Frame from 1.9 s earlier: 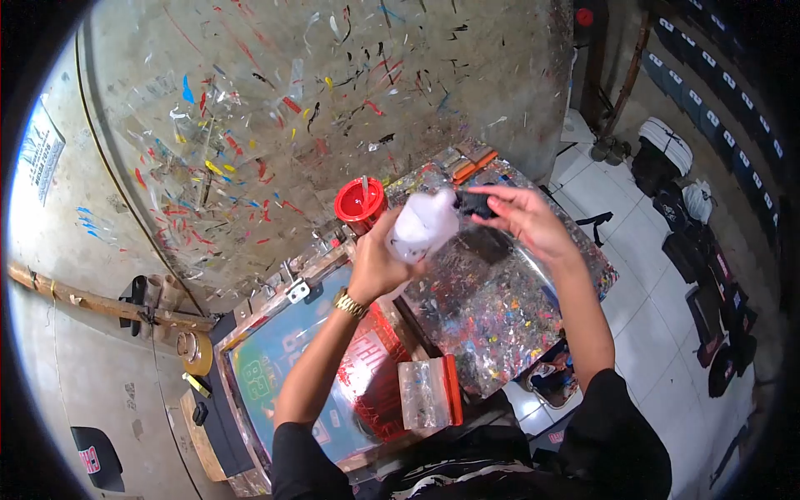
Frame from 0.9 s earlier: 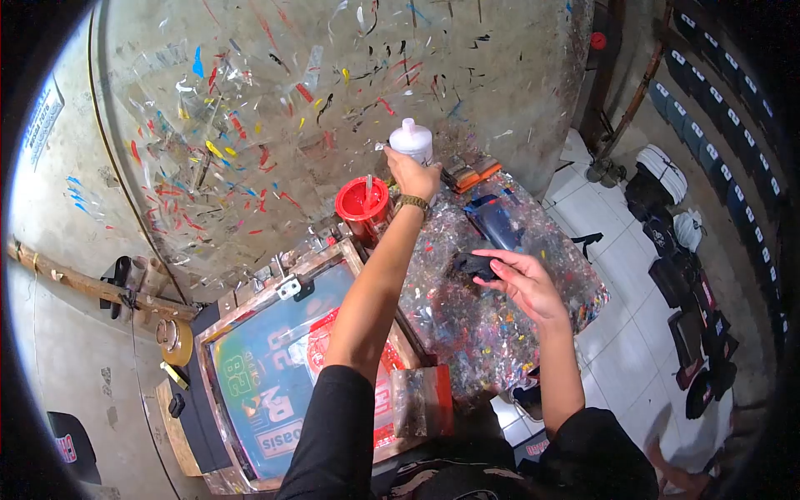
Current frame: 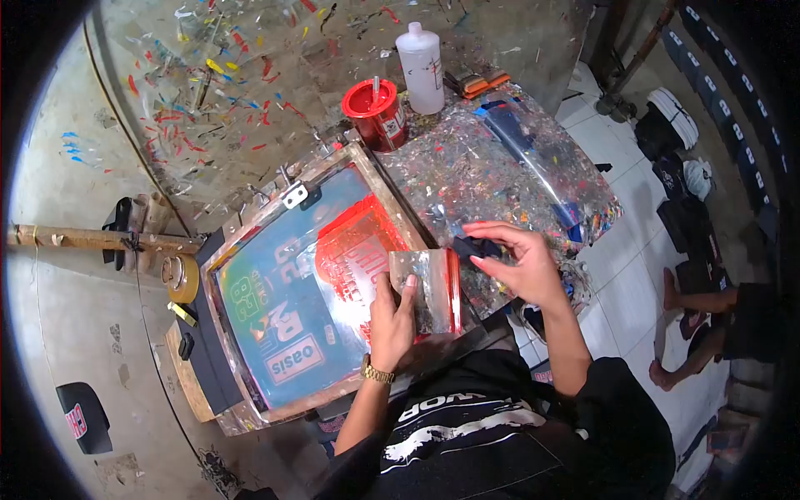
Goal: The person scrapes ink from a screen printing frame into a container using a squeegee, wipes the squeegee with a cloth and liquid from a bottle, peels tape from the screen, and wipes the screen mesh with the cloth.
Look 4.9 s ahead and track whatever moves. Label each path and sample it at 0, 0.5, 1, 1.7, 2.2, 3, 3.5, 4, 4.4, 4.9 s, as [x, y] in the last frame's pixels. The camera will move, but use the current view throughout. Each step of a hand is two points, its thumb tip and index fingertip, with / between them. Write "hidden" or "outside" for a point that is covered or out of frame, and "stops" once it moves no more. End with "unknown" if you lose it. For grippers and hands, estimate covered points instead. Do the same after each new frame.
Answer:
small black cloth: [475, 247] [389, 266] [391, 280] [386, 293] [382, 283] [373, 275] [360, 253] [362, 251] [361, 262] [362, 306]
wooden squeegee with red blade: [425, 292] [377, 276] [361, 284] [349, 278] [352, 277] [337, 275] [345, 281] [361, 292] [356, 293] [316, 275]
left hand: [412, 278]/[401, 283] [357, 269]/[360, 267] [341, 279]/[344, 275] [329, 279]/[333, 281] [333, 278]/[333, 267] [319, 278]/[317, 273] [322, 280]/[326, 283] [338, 292]/[337, 286] [334, 293]/[334, 290] [290, 287]/[293, 279]
right hand: [478, 261]/[471, 234] [426, 298]/[401, 281] [407, 306]/[377, 277] [398, 308]/[388, 283] [400, 295]/[383, 274] [379, 285]/[377, 262] [378, 266]/[361, 245] [373, 265]/[363, 240] [365, 268]/[366, 246] [381, 312]/[360, 291]

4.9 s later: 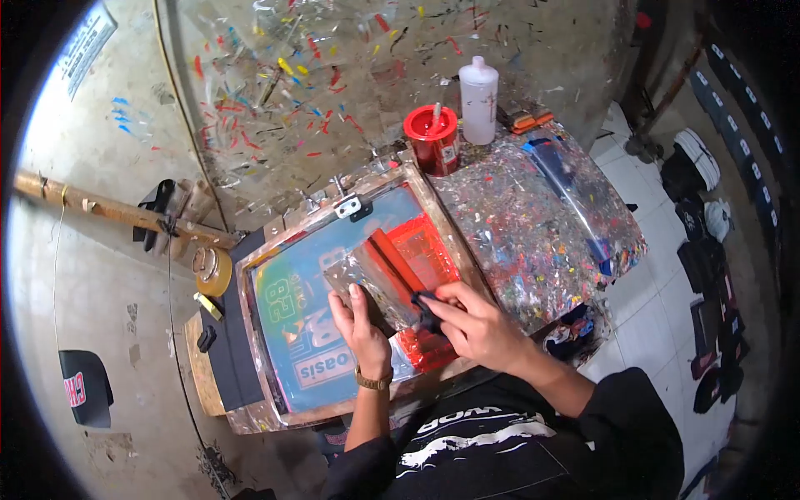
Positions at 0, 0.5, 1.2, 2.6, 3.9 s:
small black cloth: [426, 314] [440, 327] [403, 342] [439, 318] [431, 272]
wooden squeegee with red blade: [376, 282] [379, 280] [398, 287] stops
left hand: [353, 290]/[354, 283] [348, 281]/[361, 273] [386, 298]/[406, 280] [364, 265]/[386, 259] [375, 268]/[376, 270]
right hand: [442, 321]/[427, 299] [457, 327]/[440, 308] [411, 347]/[400, 325] [443, 311]/[429, 303] [444, 284]/[423, 258]

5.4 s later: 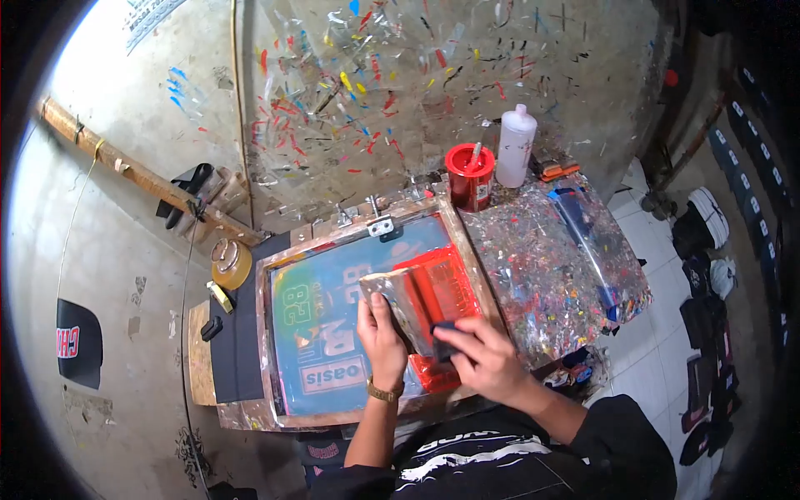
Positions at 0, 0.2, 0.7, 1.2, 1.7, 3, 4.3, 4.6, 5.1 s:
small black cloth: [445, 340] [448, 319] [449, 308] [465, 327] [425, 349] [436, 357] [431, 380] [419, 386] [431, 388]
wooden squeegee with red blade: [402, 312] [411, 316] [422, 330] [408, 326] [417, 317] [414, 314] [428, 314] [409, 320] [405, 320]
left hand: [374, 295]/[388, 300] [390, 298]/[404, 303] [399, 310]/[408, 318] [398, 307]/[419, 316] [405, 317]/[428, 304] [372, 318]/[415, 291] [434, 298]/[459, 307] [407, 305]/[437, 309] [397, 300]/[424, 302]
right hand: [457, 351]/[442, 330] [460, 329]/[448, 304] [461, 322]/[449, 297] [475, 331]/[460, 308] [429, 346]/[422, 324] [437, 355]/[432, 337] [432, 378]/[432, 364] stops

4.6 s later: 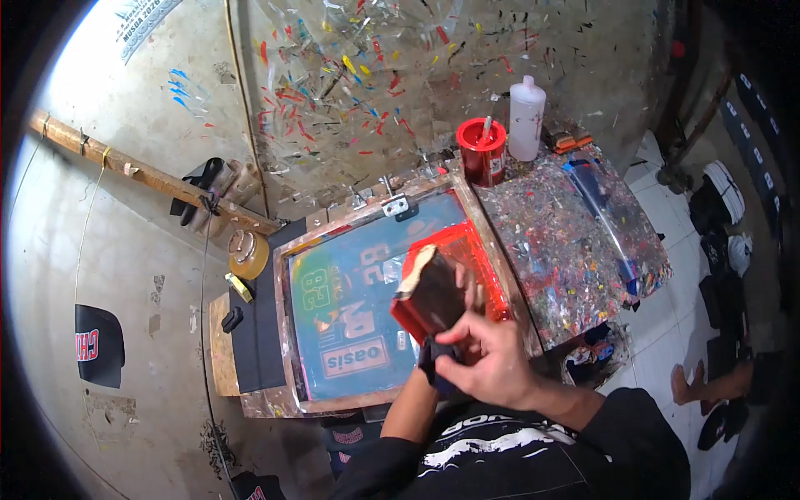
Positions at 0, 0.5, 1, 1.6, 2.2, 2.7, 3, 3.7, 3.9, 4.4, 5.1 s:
small black cloth: [438, 362] [450, 365] [455, 344] [455, 335] [450, 362] [464, 351] [502, 280] [460, 281] [455, 305] [465, 279] [455, 307]
wooden squeegee with red blade: [426, 296] [422, 296] [436, 293] [438, 298] [407, 298] [416, 295] [454, 302] [458, 316] stops
left hand: [424, 281]/[454, 284] [413, 277]/[441, 277] [410, 292]/[445, 276] [391, 291]/[429, 275] [383, 286]/[410, 275] [420, 270]/[440, 276] [467, 284]/[494, 306] [457, 289]/[493, 302] [456, 292]/[485, 304] [474, 293]/[496, 311] [465, 288]/[493, 313]
right hand: [440, 357]/[445, 344] [446, 354]/[446, 340] [455, 336]/[455, 322] [453, 330]/[452, 312] [450, 357]/[448, 344] [468, 350]/[460, 335] [508, 281]/[498, 260] [465, 283]/[458, 267] [457, 304]/[451, 290] [467, 284]/[457, 270] [461, 312]/[447, 299]

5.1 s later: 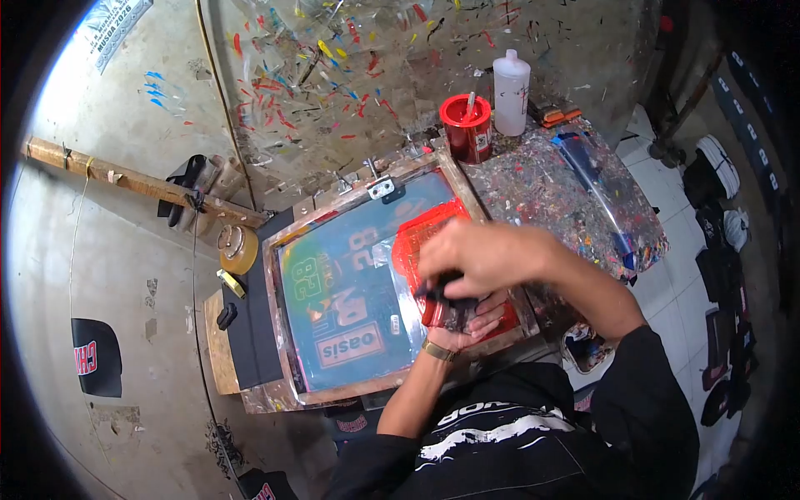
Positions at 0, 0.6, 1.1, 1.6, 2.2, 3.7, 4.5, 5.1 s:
small black cloth: [444, 289] [436, 289] [438, 311] [436, 273] [437, 296] [447, 270] [446, 278] [437, 307]
wooden squeegee with red blade: [448, 295] [443, 293] [443, 277] [440, 290] [442, 296] [444, 303] [445, 315] [441, 293]
left hand: [454, 268]/[485, 293] [455, 267]/[475, 289] [456, 268]/[468, 284] [452, 261]/[476, 274] [455, 263]/[474, 284] [459, 275]/[484, 298] [435, 277]/[464, 268] [418, 288]/[436, 276]
right hand: [450, 294]/[435, 281] [447, 295]/[430, 283] [443, 319]/[435, 302] [445, 291]/[434, 277] [450, 306]/[433, 290] [454, 277]/[438, 268] [449, 275]/[448, 254] [442, 304]/[442, 285]

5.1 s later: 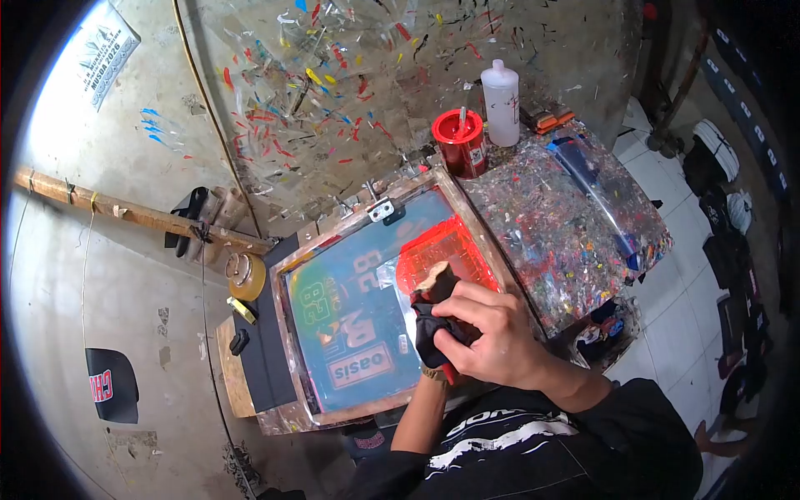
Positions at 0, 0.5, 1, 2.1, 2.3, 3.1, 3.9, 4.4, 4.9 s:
small black cloth: [434, 331] [441, 333] [436, 326] [441, 325] [443, 360] [437, 359] [471, 309] [462, 298] [462, 295]
wooden squeegee with red blade: [444, 312] [434, 307] [436, 308] [436, 309] [411, 295] [397, 285] [397, 266] [410, 271] [422, 283]
left hand: [421, 309]/[437, 296] [424, 302]/[441, 291] [424, 301]/[442, 289] [424, 295]/[448, 287] [405, 278]/[426, 280] [390, 273]/[416, 260] [354, 270]/[373, 262] [379, 268]/[393, 282] [397, 266]/[408, 283]
right hand: [439, 328]/[438, 310] [443, 325]/[428, 306] [440, 316]/[421, 293] [441, 318]/[420, 296] [440, 353]/[423, 336] [435, 355]/[424, 331] [470, 305]/[463, 289] [465, 298]/[451, 279] [474, 292]/[454, 278]

